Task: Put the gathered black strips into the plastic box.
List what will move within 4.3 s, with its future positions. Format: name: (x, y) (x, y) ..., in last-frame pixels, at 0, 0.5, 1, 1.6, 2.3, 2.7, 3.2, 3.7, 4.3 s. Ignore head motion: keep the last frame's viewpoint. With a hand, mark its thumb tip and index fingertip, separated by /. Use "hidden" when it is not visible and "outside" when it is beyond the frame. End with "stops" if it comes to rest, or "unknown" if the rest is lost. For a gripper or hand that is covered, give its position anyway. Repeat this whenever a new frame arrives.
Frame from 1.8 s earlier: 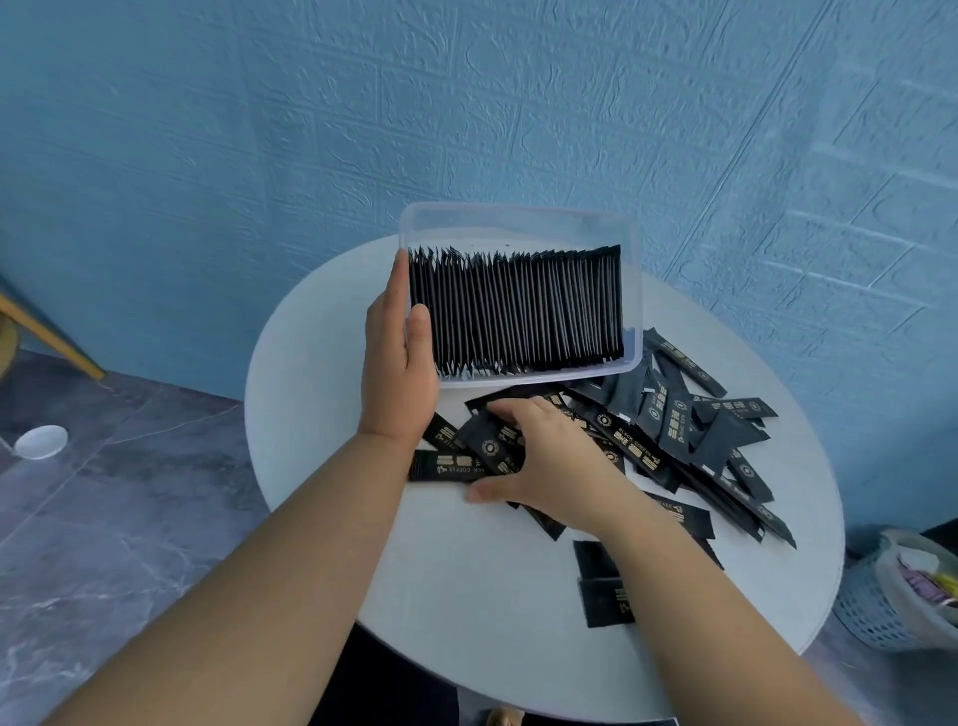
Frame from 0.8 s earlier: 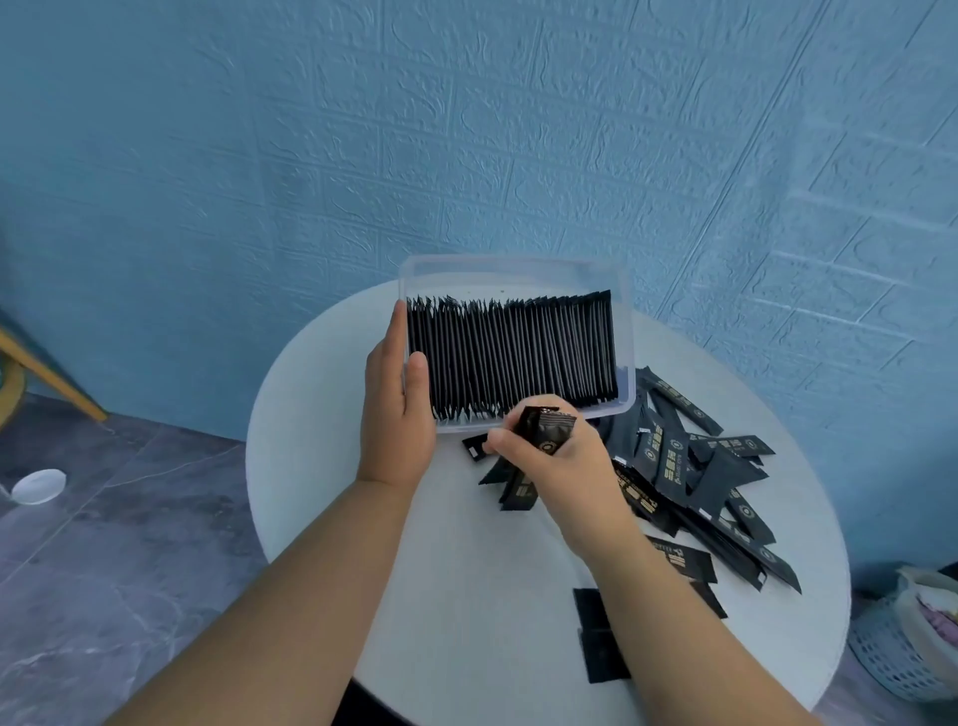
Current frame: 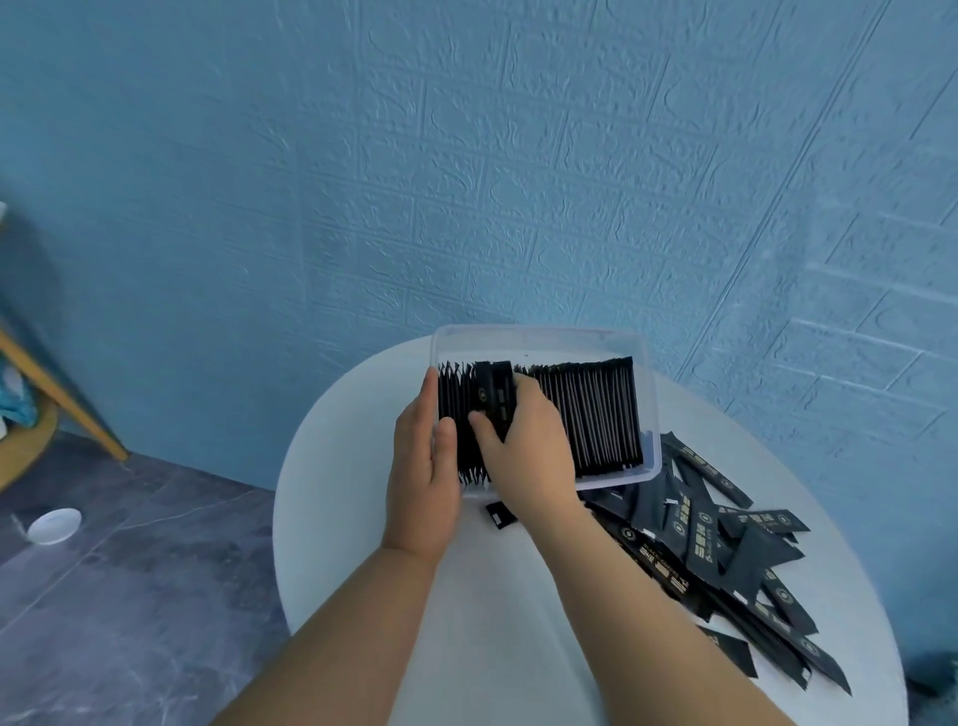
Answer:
clear plastic box: (546, 409) (547, 409) (548, 412) (548, 414) (556, 418) (557, 420) (551, 419) (546, 425) (559, 436)
bunch of black strips: (495, 401) (468, 413) (465, 423) (467, 428) (475, 439) (480, 442) (475, 442) hidden hidden
bunch of black strips: outside outside outside outside hidden hidden hidden outside (691, 697)
left hand: (448, 419)/(437, 370) (443, 422)/(433, 372) (443, 421)/(436, 373) (452, 405)/(430, 360) (470, 394)/(438, 345) (478, 397)/(439, 342) (470, 401)/(439, 344) (471, 406)/(437, 349) (481, 424)/(440, 364)
right hand: (475, 403)/(508, 366) (452, 433)/(479, 393) (456, 445)/(472, 382) (476, 438)/(469, 410) (465, 458)/(472, 423) (468, 463)/(474, 429) (469, 470)/(470, 424) outside/(707, 651) outside/(641, 606)

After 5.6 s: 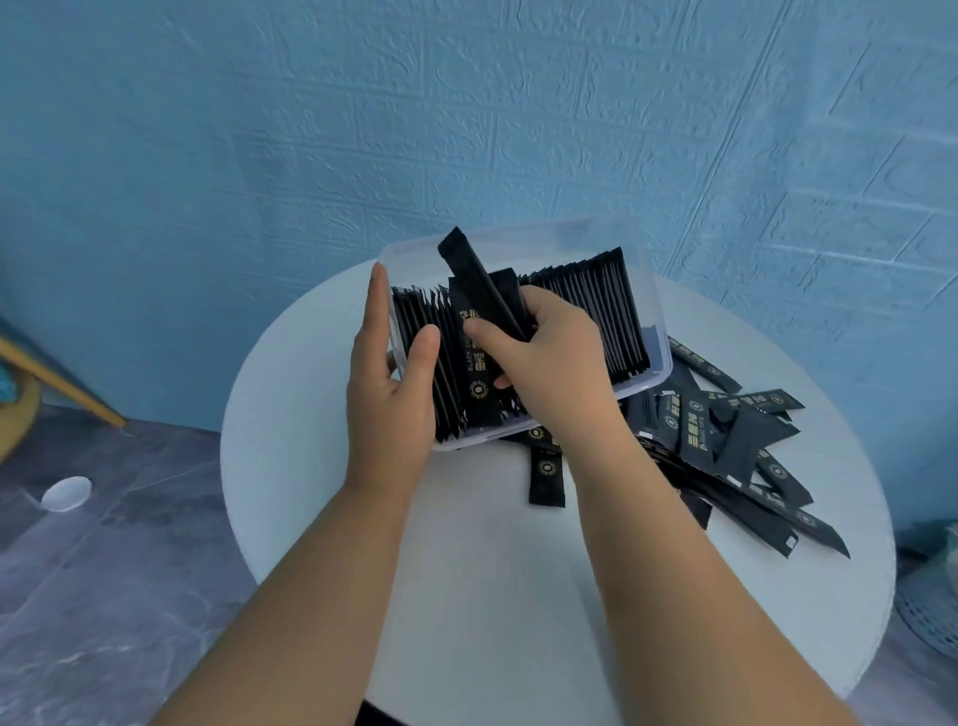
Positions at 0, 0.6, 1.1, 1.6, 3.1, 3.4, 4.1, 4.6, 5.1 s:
bunch of black strips: (488, 322) (478, 323) (476, 331) (465, 338) (469, 343) (466, 352) (468, 355) hidden hidden
bunch of black strips: (728, 439) (728, 439) (728, 439) (728, 439) (728, 439) (728, 439) (728, 439) (721, 448) (713, 458)
left hand: (429, 326)/(379, 265) (432, 324)/(384, 259) (457, 335)/(378, 258) (449, 333)/(383, 256) (463, 338)/(384, 258) (452, 336)/(366, 262) (461, 306)/(383, 228) (460, 303)/(383, 225) (449, 313)/(368, 236)
right hand: (467, 312)/(476, 317) (455, 337)/(462, 342) (457, 348)/(460, 338) (463, 343)/(441, 339) (466, 343)/(468, 307) (470, 367)/(470, 347) (458, 379)/(460, 357) (630, 356)/(616, 334) (694, 486)/(692, 417)

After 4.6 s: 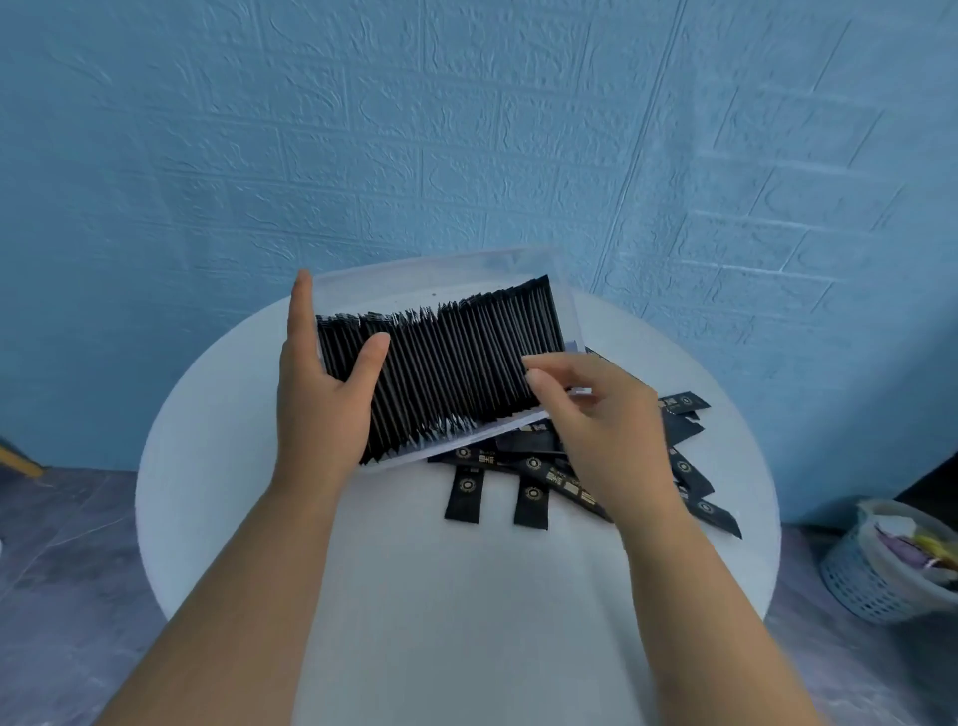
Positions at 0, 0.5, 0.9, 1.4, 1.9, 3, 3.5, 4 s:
clear plastic box: (449, 355) (440, 365) (437, 371) (438, 371) (440, 372) (446, 368) stops
bunch of black strips: (625, 451) (627, 461) (628, 437) (668, 418) (648, 367) (429, 376) (449, 349) (431, 371)
left hand: (378, 330)/(296, 261) (366, 340)/(282, 272) (362, 343)/(273, 276) (360, 343)/(272, 274) (364, 345)/(273, 271) (375, 353)/(276, 277) stops
right hand: (534, 371)/(520, 353) (607, 486)/(604, 423) (573, 453)/(615, 429) (640, 420)/(640, 421) (599, 367)/(610, 361) (395, 387)/(400, 392) (418, 349)/(424, 359) (398, 386)/(403, 387)

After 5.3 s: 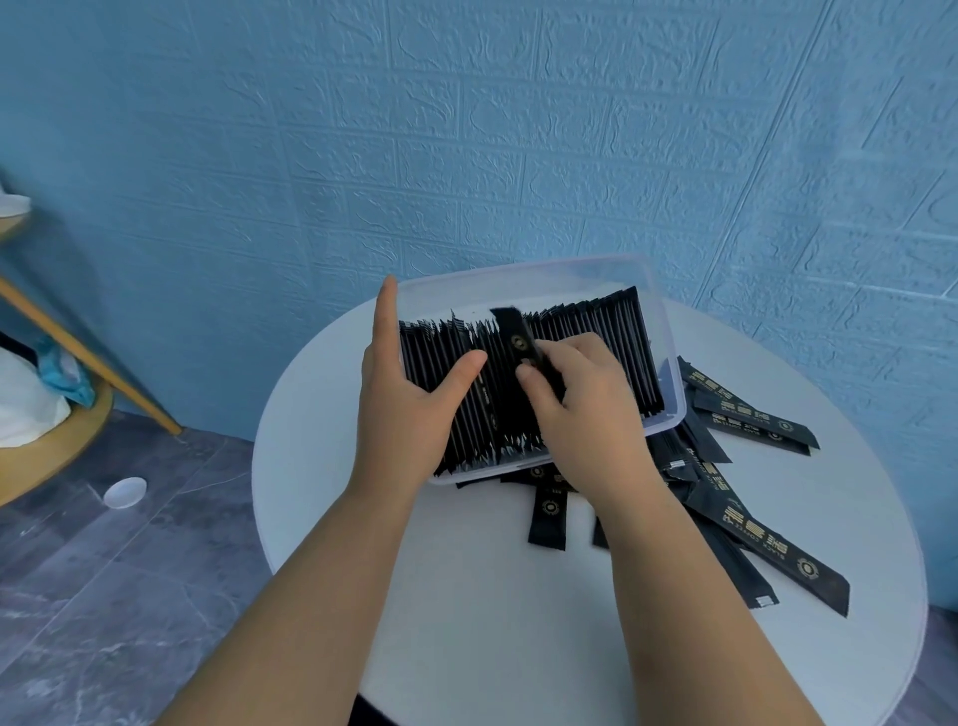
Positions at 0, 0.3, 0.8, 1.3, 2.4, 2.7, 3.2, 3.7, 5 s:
bunch of black strips: (518, 367) (494, 373) (497, 375) (493, 376) (491, 393) (500, 392) (504, 391) (490, 395) hidden
bunch of black strips: (760, 537) (760, 537) (760, 537) (760, 537) (760, 537) (760, 537) (760, 537) (760, 537) (754, 519)
left hand: (480, 352)/(388, 269) (481, 352)/(388, 270) (484, 351)/(388, 269) (483, 355)/(388, 270) (497, 346)/(406, 265) (502, 349)/(410, 267) (502, 352)/(414, 268) (497, 345)/(408, 266) (487, 345)/(403, 267)
right hand: (524, 358)/(519, 339) (484, 380)/(501, 331) (493, 395)/(508, 360) (493, 381)/(497, 349) (486, 401)/(489, 365) (508, 387)/(505, 330) (517, 341)/(451, 312) (490, 400)/(487, 379) (718, 529)/(731, 481)

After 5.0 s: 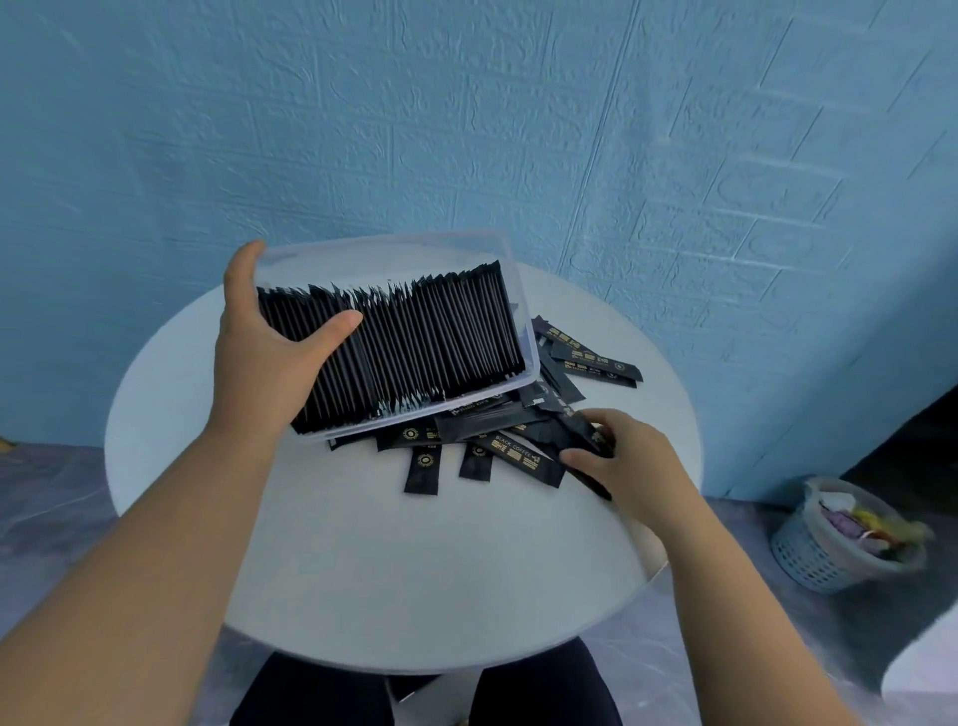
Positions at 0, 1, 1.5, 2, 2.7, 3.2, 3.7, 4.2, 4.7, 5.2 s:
bunch of black strips: (584, 434) (588, 410) (582, 423) (621, 413) (569, 391) (388, 311) (406, 320) (414, 296) (387, 326) (382, 339)
left hand: (350, 307)/(257, 233) (353, 306)/(261, 233) (355, 307)/(262, 233) (354, 305)/(262, 232) (358, 307)/(263, 233) (361, 307)/(264, 232) (364, 313)/(269, 236) stops
right hand: (561, 447)/(572, 410) (573, 411)/(585, 405) (552, 427)/(581, 437) (599, 401)/(621, 409) (538, 392)/(546, 400) (368, 314)/(383, 309) (383, 334)/(382, 328) (401, 300)/(401, 295) (387, 342)/(398, 322) (387, 330)/(383, 300)

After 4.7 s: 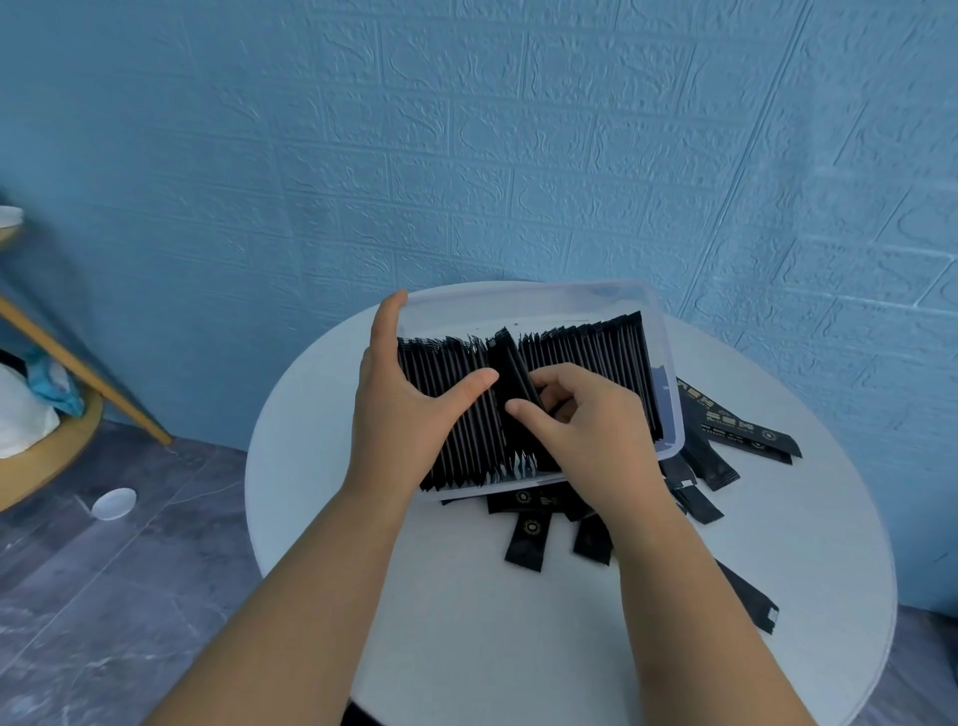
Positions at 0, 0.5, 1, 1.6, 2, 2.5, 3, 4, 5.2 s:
clear plastic box: (536, 389) (535, 389) (511, 388) (440, 378) (433, 373) stops
bunch of black strips: (515, 383) (508, 397) (481, 406) hidden hidden hidden hidden hidden hidden
bunch of black strips: hidden hidden hidden hidden hidden (643, 500) (620, 512) (565, 499) (681, 580)
left hand: (493, 370)/(406, 285) (490, 368)/(404, 284) (467, 365)/(381, 283) (405, 368)/(396, 319) (433, 445)/(417, 362) (430, 436)/(426, 370) (434, 432)/(421, 369) (425, 441)/(418, 366) (425, 441)/(418, 368)
right hand: (508, 396)/(519, 374) (510, 384)/(506, 351) (469, 422)/(477, 380) (408, 419)/(425, 388) (417, 445)/(418, 389) (435, 436)/(430, 402) (617, 550)/(633, 472) (539, 502)/(561, 486) (629, 573)/(657, 572)

